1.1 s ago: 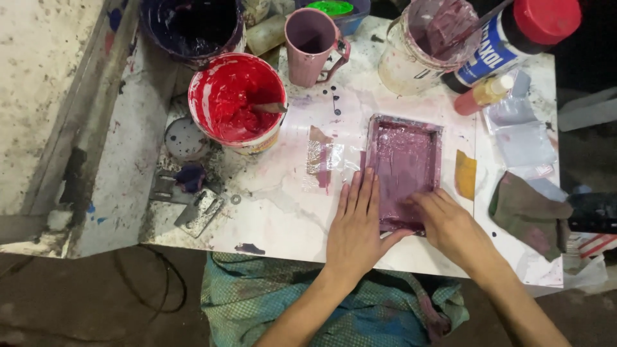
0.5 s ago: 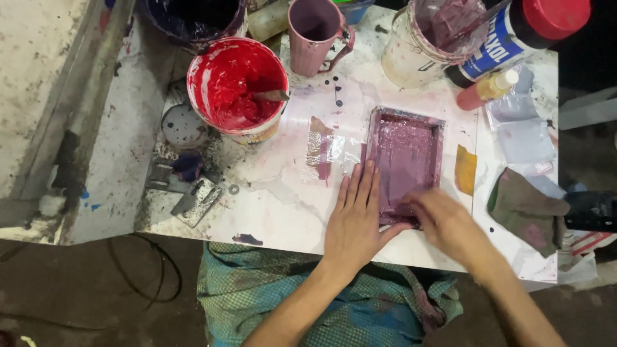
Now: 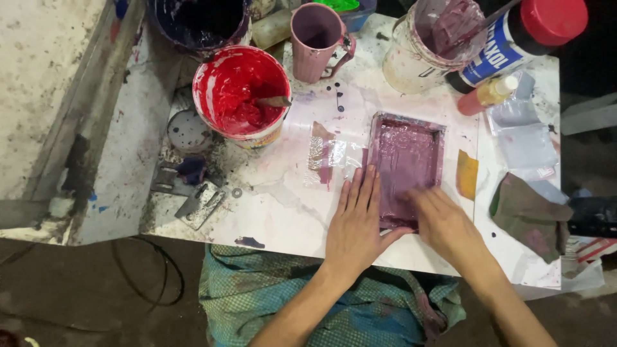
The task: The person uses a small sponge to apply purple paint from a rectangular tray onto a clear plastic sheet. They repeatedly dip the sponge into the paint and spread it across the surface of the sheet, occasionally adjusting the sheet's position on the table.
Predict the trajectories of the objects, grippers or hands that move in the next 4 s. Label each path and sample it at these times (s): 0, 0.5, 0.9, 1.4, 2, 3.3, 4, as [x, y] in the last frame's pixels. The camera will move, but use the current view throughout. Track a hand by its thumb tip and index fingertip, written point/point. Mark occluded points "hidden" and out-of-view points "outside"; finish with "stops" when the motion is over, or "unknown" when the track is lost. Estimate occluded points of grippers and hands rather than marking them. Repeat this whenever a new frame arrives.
small paint-stained sponge: [403, 197] [403, 174] [419, 158] [417, 181] [419, 189] [423, 154] [432, 145]
right hand: [420, 205]/[407, 194] [415, 180]/[403, 174] [433, 164]/[424, 156] [426, 181]/[418, 172] [424, 193]/[416, 183] [424, 160]/[420, 154] [428, 152]/[433, 146]

